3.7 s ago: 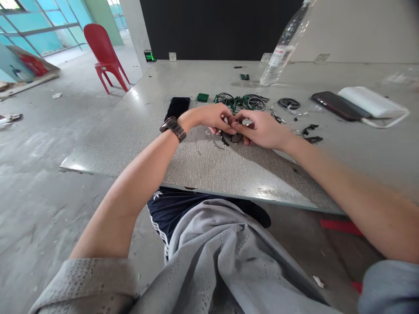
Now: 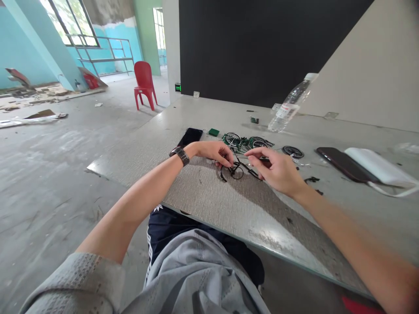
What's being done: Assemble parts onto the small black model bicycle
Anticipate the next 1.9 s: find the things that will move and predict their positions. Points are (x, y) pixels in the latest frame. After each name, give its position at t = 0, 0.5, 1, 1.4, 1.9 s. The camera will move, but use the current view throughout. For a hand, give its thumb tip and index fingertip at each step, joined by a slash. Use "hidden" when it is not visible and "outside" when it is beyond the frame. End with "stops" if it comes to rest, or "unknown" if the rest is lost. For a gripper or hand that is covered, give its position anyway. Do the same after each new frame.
small screwdriver with black handle: (258, 160) (256, 162) (252, 159) (247, 161) (257, 160)
left hand: (232, 168)/(232, 169) (234, 166)/(232, 167) (237, 155)/(234, 166) (232, 162)/(236, 166) (233, 161)/(237, 164)
right hand: (248, 158)/(246, 158) (250, 159)/(248, 165) (244, 161)/(252, 171) (249, 160)/(242, 164) (254, 159)/(249, 163)

